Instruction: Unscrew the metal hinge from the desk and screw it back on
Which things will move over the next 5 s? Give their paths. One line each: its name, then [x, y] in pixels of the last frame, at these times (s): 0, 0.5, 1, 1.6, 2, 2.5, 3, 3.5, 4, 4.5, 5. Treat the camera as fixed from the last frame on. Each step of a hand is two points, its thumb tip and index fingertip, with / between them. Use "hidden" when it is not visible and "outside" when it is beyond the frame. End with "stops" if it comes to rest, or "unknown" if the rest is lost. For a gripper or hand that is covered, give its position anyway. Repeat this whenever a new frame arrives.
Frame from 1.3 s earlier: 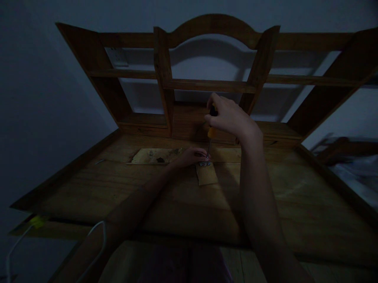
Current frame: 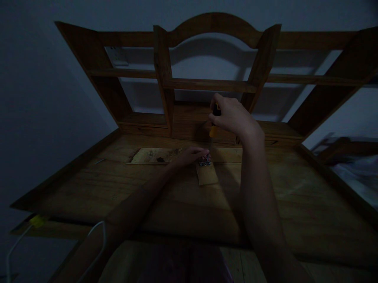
left hand: [208, 151]/[210, 159] [209, 152]/[210, 159] [209, 154]/[210, 159] [209, 154]/[210, 158] [208, 154]/[210, 158] [209, 154]/[209, 158] [209, 154]/[210, 158] [209, 155]/[210, 157] [209, 155]/[209, 158] [210, 160]/[210, 157] [210, 160]/[207, 156]

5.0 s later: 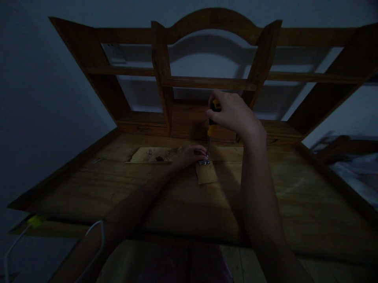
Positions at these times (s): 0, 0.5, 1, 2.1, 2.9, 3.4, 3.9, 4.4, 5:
yellow and black screwdriver: [211, 127] [211, 127] [211, 126] [219, 109] [242, 93] [269, 88] [258, 90] [268, 90] [223, 124]
left hand: [210, 159]/[207, 155] [210, 159]/[208, 157] [210, 158]/[207, 158] [202, 142]/[200, 142] [186, 127]/[189, 127] [105, 156]/[101, 158] [108, 143]/[111, 150] [203, 167]/[205, 154] [197, 170]/[205, 159]
right hand: [209, 112]/[208, 107] [208, 114]/[208, 107] [208, 113]/[207, 106] [221, 91]/[225, 72] [254, 70]/[265, 45] [284, 65]/[303, 39] [269, 65]/[288, 37] [280, 65]/[293, 54] [221, 113]/[228, 111]

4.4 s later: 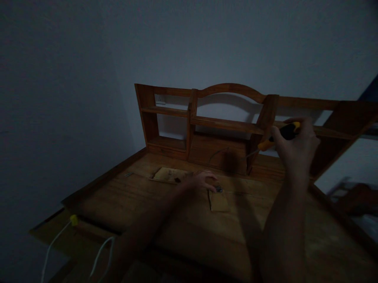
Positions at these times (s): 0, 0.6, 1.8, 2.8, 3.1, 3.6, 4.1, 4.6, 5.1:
yellow and black screwdriver: [270, 141] [237, 158] [235, 162] [230, 160] [228, 160] [230, 159] stops
small metal hinge: [217, 189] [217, 189] [219, 187] [216, 180] stops
small square wood piece: [219, 201] [219, 201] [220, 198] [215, 190] stops
left hand: [216, 194]/[217, 182] [210, 196]/[218, 186] [214, 191]/[217, 186] [210, 176]/[213, 175] [213, 182]/[213, 178] [212, 182]/[213, 179] stops
right hand: [277, 128]/[285, 123] [236, 150]/[241, 149] [234, 151]/[238, 149] [231, 152]/[234, 150] [228, 152]/[231, 149] [230, 152]/[233, 149] stops

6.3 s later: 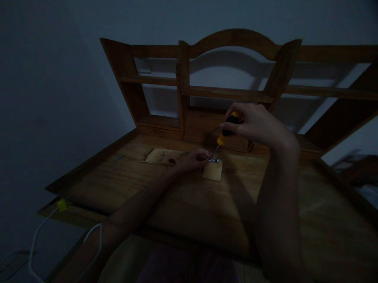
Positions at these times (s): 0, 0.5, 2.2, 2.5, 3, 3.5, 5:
yellow and black screwdriver: [224, 136] [226, 131] [234, 178] [240, 192] hidden hidden hidden
left hand: [211, 163]/[210, 160] [210, 162]/[208, 155] [211, 156]/[214, 148] [212, 159]/[217, 154] [215, 164]/[220, 158] [213, 159]/[216, 153] [212, 159]/[217, 154]
right hand: [223, 125]/[227, 122] [226, 119]/[230, 116] [235, 171]/[236, 167] [225, 160]/[226, 163] [223, 165]/[223, 164] [221, 165]/[221, 165] [217, 166]/[220, 163]

